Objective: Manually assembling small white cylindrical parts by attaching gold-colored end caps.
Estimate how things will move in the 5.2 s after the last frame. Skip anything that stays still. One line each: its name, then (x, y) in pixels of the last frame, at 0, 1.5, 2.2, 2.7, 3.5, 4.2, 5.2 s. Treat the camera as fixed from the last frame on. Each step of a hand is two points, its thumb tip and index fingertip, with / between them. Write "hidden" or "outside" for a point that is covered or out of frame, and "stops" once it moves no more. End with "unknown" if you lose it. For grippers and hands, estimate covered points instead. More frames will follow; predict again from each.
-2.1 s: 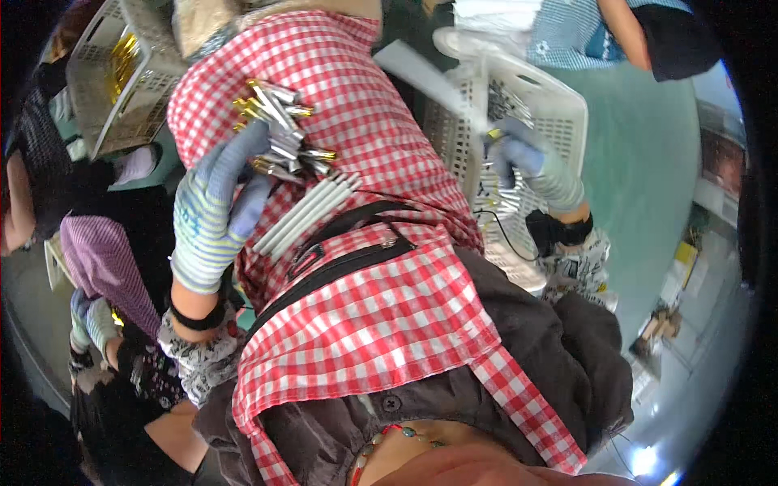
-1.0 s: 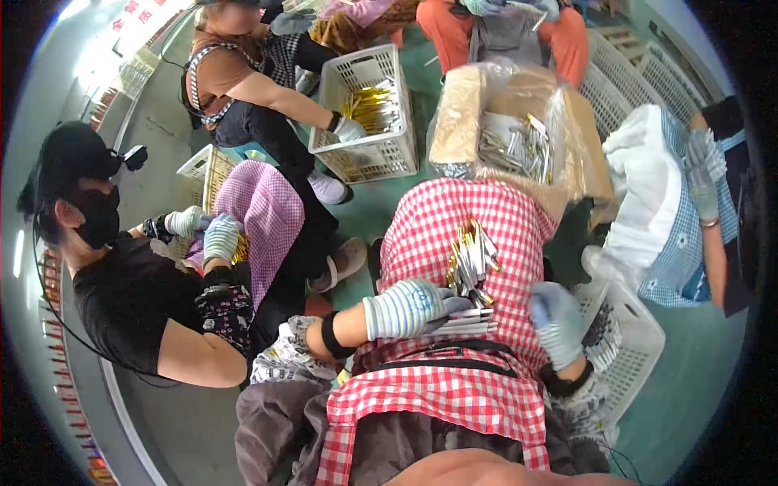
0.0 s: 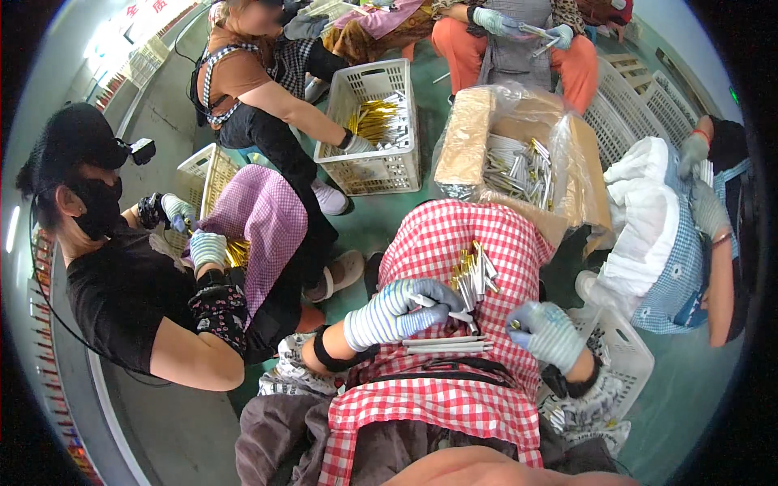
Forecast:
white cylindrical tube: (438, 307) (445, 308) (461, 299) (467, 329) (551, 418) hidden hidden
silver and gold end cap: (515, 324) (470, 316) (491, 309) (492, 339) hidden hidden hidden
left hand: (442, 316)/(451, 310) (440, 316)/(444, 295) (448, 308)/(458, 285) (446, 325)/(451, 315) (461, 275)/(489, 267) (455, 194)/(455, 178) (427, 215)/(427, 209)
right hand: (515, 333)/(517, 319) (480, 325)/(489, 319) (503, 324)/(507, 315) (505, 343)/(502, 350) (566, 407)/(558, 408) (590, 351)/(593, 344) (457, 280)/(451, 256)

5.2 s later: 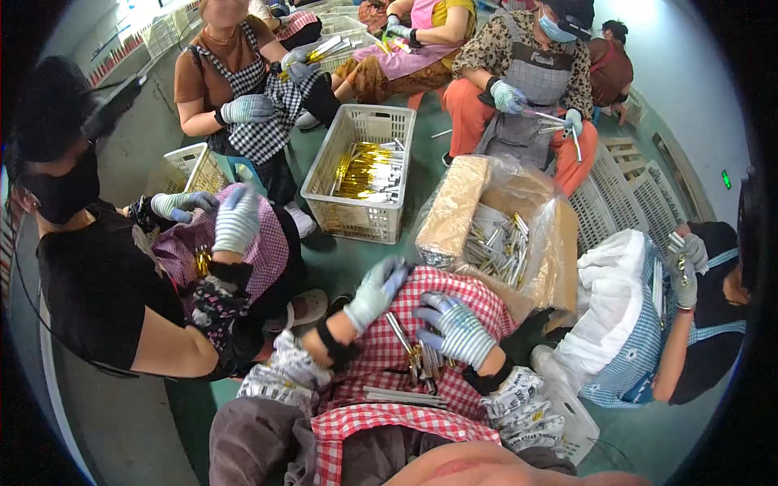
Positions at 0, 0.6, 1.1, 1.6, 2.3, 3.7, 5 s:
silver and gold end cap: hidden hidden hidden (403, 268) (361, 142) (380, 170) (381, 350)
left hand: (405, 271)/(406, 265) (437, 341)/(447, 326) (442, 331)/(453, 317) (411, 276)/(424, 273) (365, 163)/(388, 152) (371, 202)/(383, 182) (374, 359)/(384, 347)
right hand: (423, 334)/(420, 312) (434, 360)/(437, 341) (438, 347)/(442, 335) (448, 315)/(442, 304) (409, 382)/(411, 377) (439, 321)/(439, 301) (445, 369)/(441, 355)

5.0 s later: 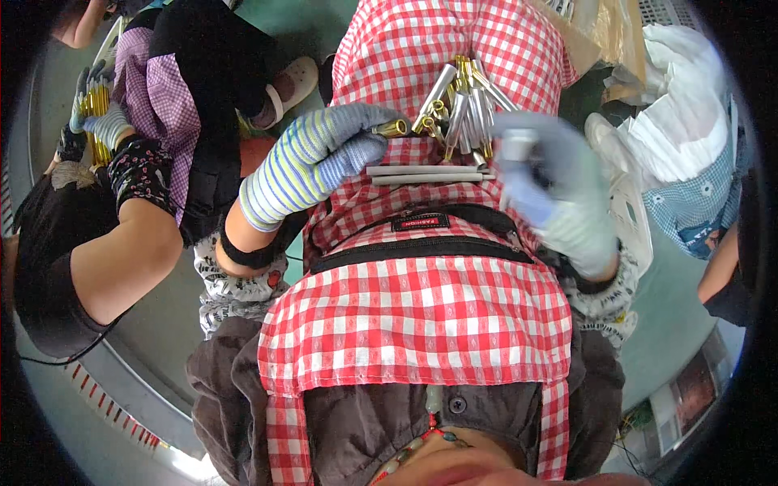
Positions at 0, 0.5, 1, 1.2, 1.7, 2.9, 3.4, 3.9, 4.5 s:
white cylindrical tube: (518, 146) (520, 142) (470, 201) (460, 201) (492, 199) hidden hidden hidden hidden
white cylindrical tube: hidden hidden hidden hidden hidden (436, 159) (421, 163) (565, 224) (572, 193)
left hand: (379, 147)/(394, 120) (391, 153)/(422, 111) (402, 192)/(439, 168) (398, 186)/(439, 168) (443, 196)/(468, 178) (419, 86)/(440, 68) (421, 79)/(458, 69) (415, 98)/(436, 84) (412, 135)/(425, 110)
right hand: (508, 159)/(500, 130) (570, 160)/(583, 147) (488, 218)/(507, 210) (480, 213)/(477, 210) (508, 217)/(523, 215) (568, 257)/(570, 249) (451, 171)/(443, 155) (528, 225)/(519, 198) (582, 205)/(553, 195)

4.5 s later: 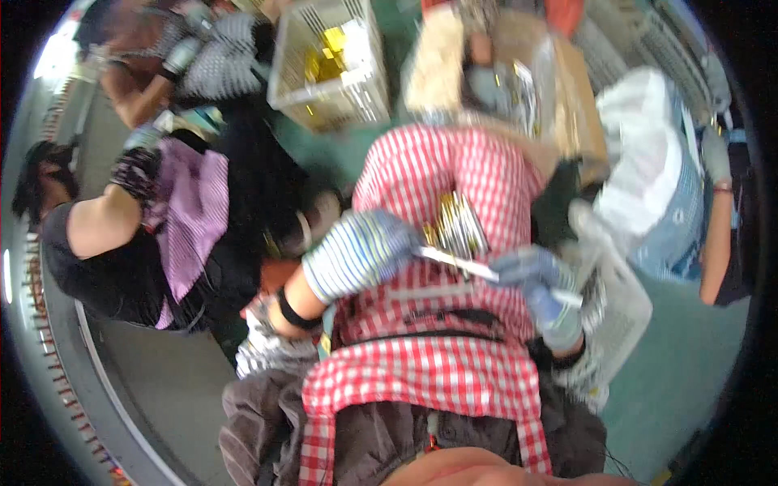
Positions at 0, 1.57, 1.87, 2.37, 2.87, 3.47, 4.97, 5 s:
white cylindrical tube: (504, 277) (479, 306) (566, 188) (581, 60) (591, 48) outside hidden hidden
silver and gold end cap: hidden hidden hidden hidden hidden (440, 288) (422, 275) (417, 265)
left hand: (408, 261)/(416, 242) (446, 293)/(477, 282) (477, 218)/(490, 154) (438, 272)/(460, 250) (438, 274)/(458, 263) (409, 274)/(426, 260) (397, 278)/(409, 249) (393, 269)/(406, 241)
right hand: (528, 285)/(506, 284) (489, 312)/(486, 306) (572, 221)/(562, 216) (577, 54)/(563, 56) (585, 53)/(583, 24) outside (581, 321)/(582, 315) (583, 314)/(584, 307)

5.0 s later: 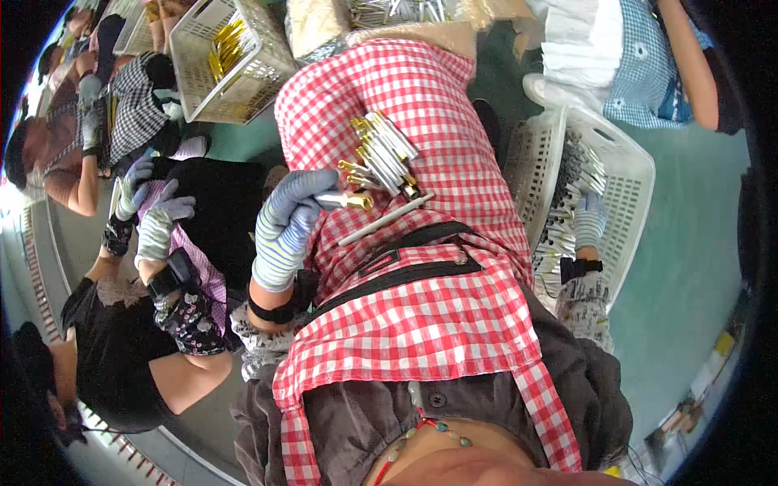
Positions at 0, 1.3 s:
silver and gold end cap: (344, 199) (345, 147)
white cylindrical tube: (387, 219) (503, 57)
left hand: (314, 214)/(326, 178) (317, 189)/(350, 126)
right hand: (582, 198)/(582, 190) (551, 52)/(515, 42)

